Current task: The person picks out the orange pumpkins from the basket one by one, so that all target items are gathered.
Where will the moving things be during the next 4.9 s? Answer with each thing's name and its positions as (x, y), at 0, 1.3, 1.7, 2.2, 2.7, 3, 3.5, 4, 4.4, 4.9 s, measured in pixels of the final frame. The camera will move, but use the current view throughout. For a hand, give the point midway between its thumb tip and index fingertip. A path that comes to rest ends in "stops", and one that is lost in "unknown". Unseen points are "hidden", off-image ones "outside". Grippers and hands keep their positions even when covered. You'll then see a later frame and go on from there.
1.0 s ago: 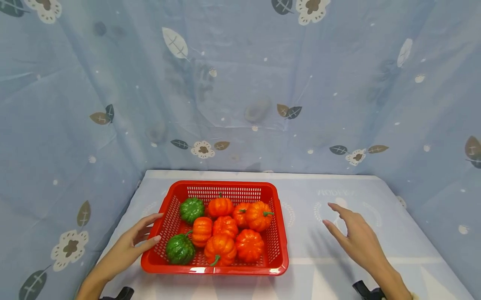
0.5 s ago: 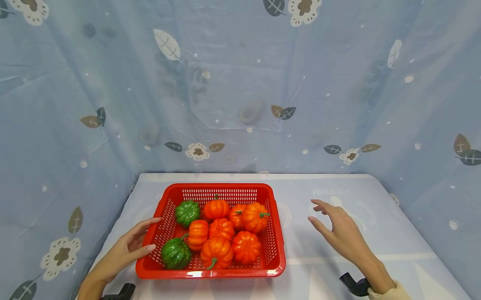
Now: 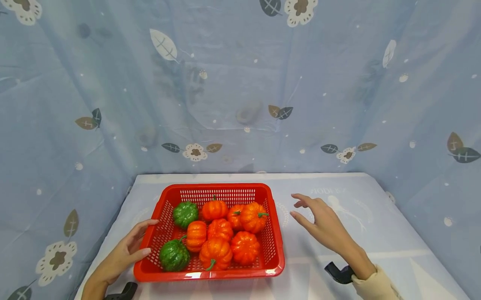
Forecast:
orange pumpkin: (216, 254) (216, 254) (216, 254) (216, 254) (214, 254) (213, 251) (224, 230) (244, 214) (266, 204) (287, 193)
right hand: (289, 206) (225, 222) (213, 244) (210, 258) (209, 261) (206, 254) (217, 232) (240, 215) (262, 205) (285, 193)

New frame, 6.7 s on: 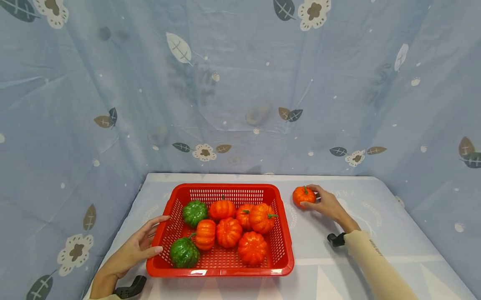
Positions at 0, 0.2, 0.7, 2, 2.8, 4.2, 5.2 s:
orange pumpkin: (205, 234) (205, 234) (205, 234) (205, 234) (205, 234) (205, 238) (213, 219)
right hand: (303, 195) (303, 195) (303, 189) (252, 193) (210, 215) (198, 242) (205, 221)

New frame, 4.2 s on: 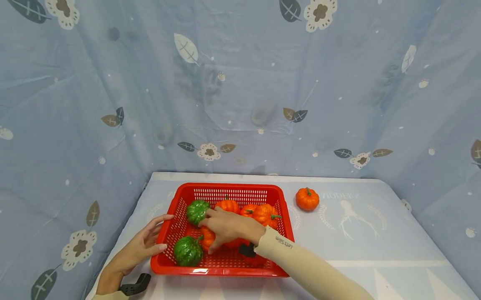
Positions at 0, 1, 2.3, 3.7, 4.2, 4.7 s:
orange pumpkin: (209, 238) (216, 219) (261, 201) (323, 193) (333, 196) (334, 200)
right hand: (201, 241) (209, 221) (255, 203) (319, 192) (331, 194) (331, 197)

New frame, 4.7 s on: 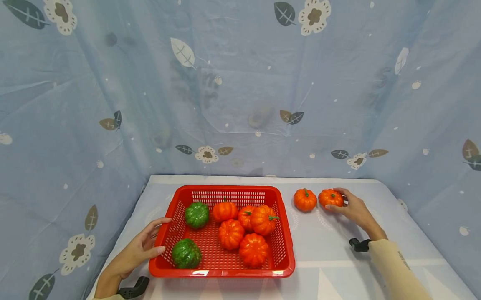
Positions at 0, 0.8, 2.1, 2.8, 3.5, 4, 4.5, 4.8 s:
orange pumpkin: (264, 220) (264, 220) (264, 220) (263, 221) (253, 222) (252, 221) (253, 212) (258, 208)
right hand: (329, 198) (329, 195) (278, 187) (260, 220) (248, 222) (247, 222) (247, 211) (252, 208)

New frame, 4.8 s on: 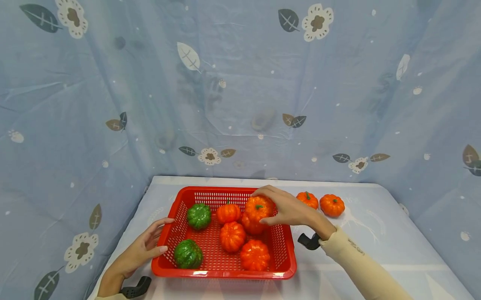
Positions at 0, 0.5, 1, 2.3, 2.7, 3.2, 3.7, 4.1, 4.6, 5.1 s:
orange pumpkin: (260, 209) (272, 202) (289, 202) (346, 205) (358, 204) stops
right hand: (254, 210) (267, 202) (285, 203) (344, 203) (357, 201) (361, 200) (361, 202) (365, 199) (348, 186) (314, 180)

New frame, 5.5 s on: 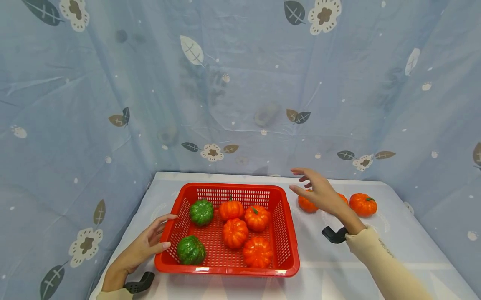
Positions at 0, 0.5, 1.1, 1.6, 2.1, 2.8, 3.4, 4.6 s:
orange pumpkin: (232, 210) (232, 210) (232, 210) (230, 210) (225, 217) (224, 214) (235, 201) (275, 199)
right hand: (289, 179) (258, 189) (232, 198) (224, 208) (221, 213) (217, 215) (230, 200) (270, 199)

